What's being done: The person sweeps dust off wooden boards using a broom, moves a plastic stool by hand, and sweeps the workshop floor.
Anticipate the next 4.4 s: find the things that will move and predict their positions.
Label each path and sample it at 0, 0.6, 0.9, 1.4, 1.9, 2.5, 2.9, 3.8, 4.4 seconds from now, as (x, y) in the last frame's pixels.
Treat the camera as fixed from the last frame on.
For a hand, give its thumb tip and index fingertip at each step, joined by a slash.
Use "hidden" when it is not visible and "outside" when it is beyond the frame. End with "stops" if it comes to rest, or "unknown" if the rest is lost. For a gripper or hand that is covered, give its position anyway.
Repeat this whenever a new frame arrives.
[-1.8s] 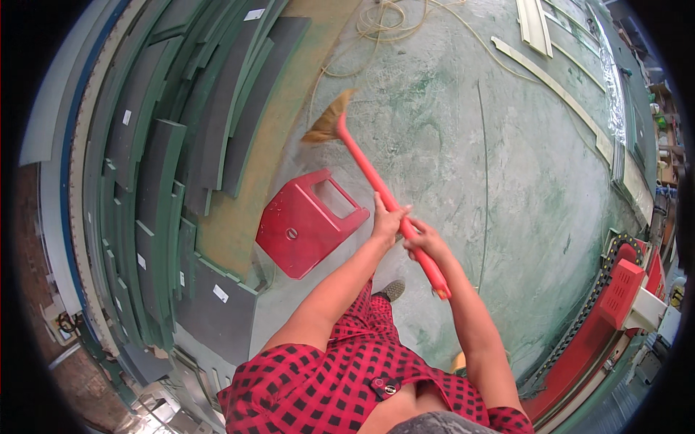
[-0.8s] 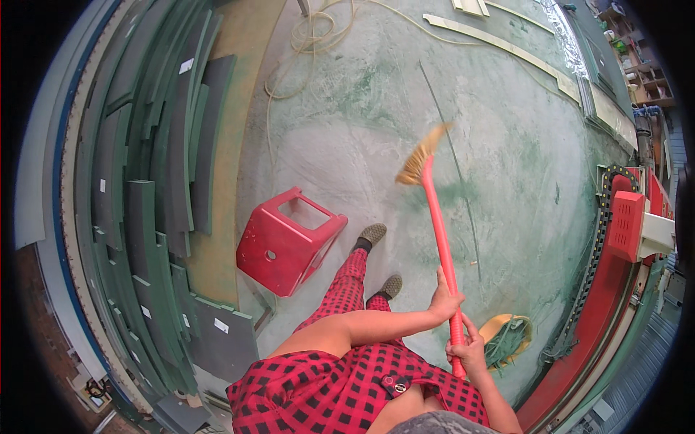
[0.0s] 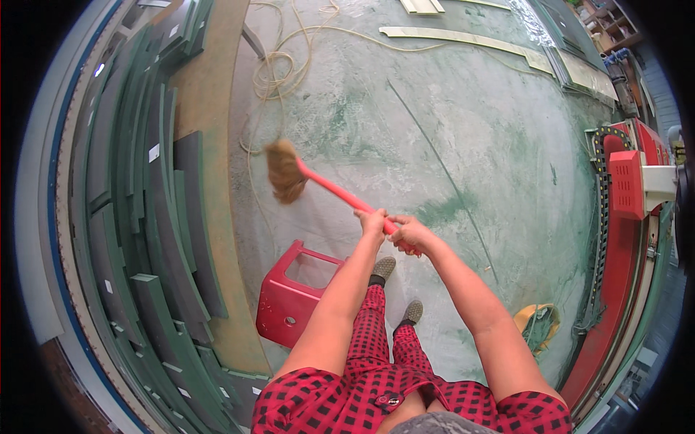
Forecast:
straw broom with red handle: (326, 186) (401, 202) (403, 195) (359, 143) (446, 244) (483, 354) (467, 305) (428, 275) (468, 372)
left hand: (378, 211)/(359, 208) (408, 265)/(389, 236) (411, 279)/(395, 246) (381, 184)/(373, 175) (440, 308)/(432, 292) (459, 385)/(455, 374) (450, 342)/(447, 335) (335, 292)/(329, 282) (354, 302)/(346, 290)
right hand: (388, 240)/(383, 220) (394, 291)/(401, 275) (394, 320)/(411, 287) (380, 196)/(380, 187) (440, 332)/(438, 323) (444, 418)/(452, 405) (436, 400)/(447, 375) (432, 330)/(431, 315) (447, 419)/(447, 411)

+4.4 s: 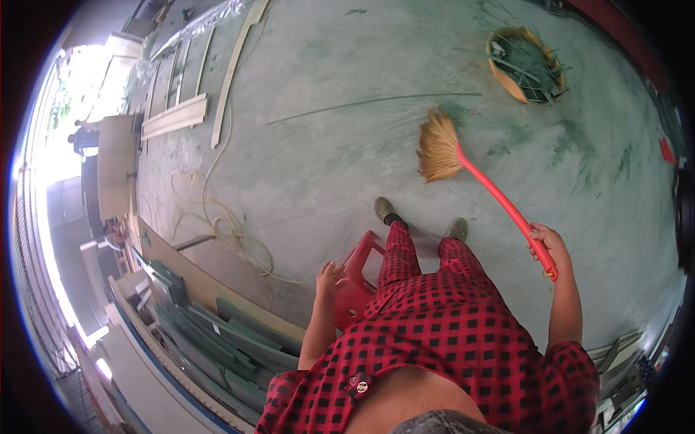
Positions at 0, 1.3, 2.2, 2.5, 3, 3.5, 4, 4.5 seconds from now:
straw broom with red handle: (483, 180) (376, 169) (599, 188) (592, 218) (533, 216) (612, 197) (620, 218) (604, 234)
left hand: (331, 263)/(332, 262) (291, 235)/(288, 236) (394, 233)/(380, 231) (411, 228)/(395, 226) (427, 230)/(407, 226) (428, 240)/(409, 236) (426, 220)/(412, 218) (466, 185)/(451, 182)
right hand: (532, 234)/(532, 224) (405, 202)/(401, 193) (593, 232)/(592, 223) (589, 281)/(585, 264) (546, 255)/(542, 247) (610, 234)/(609, 227) (611, 272)/(613, 257) (603, 283)/(602, 271)

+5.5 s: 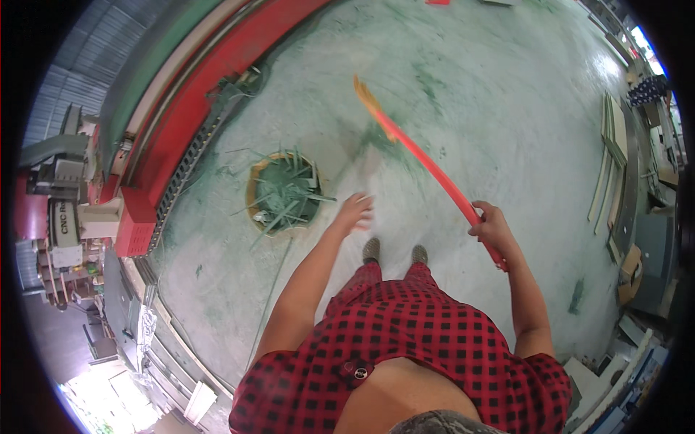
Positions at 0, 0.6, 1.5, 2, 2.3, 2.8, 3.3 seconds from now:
straw broom with red handle: (425, 161) (496, 223) (460, 181) (550, 239) (539, 214) (452, 119) (519, 97)
left hand: (370, 202)/(365, 198) (496, 255)/(492, 253) (466, 209)/(461, 210) (426, 197)/(420, 200) (373, 191)/(371, 197) (355, 151)/(356, 159) (375, 133)/(372, 143)
right hand: (472, 233)/(472, 209) (479, 263)/(486, 253) (470, 232)/(468, 215) (534, 269)/(537, 262) (520, 224)/(523, 226) (446, 148)/(448, 145) (541, 143)/(534, 136)

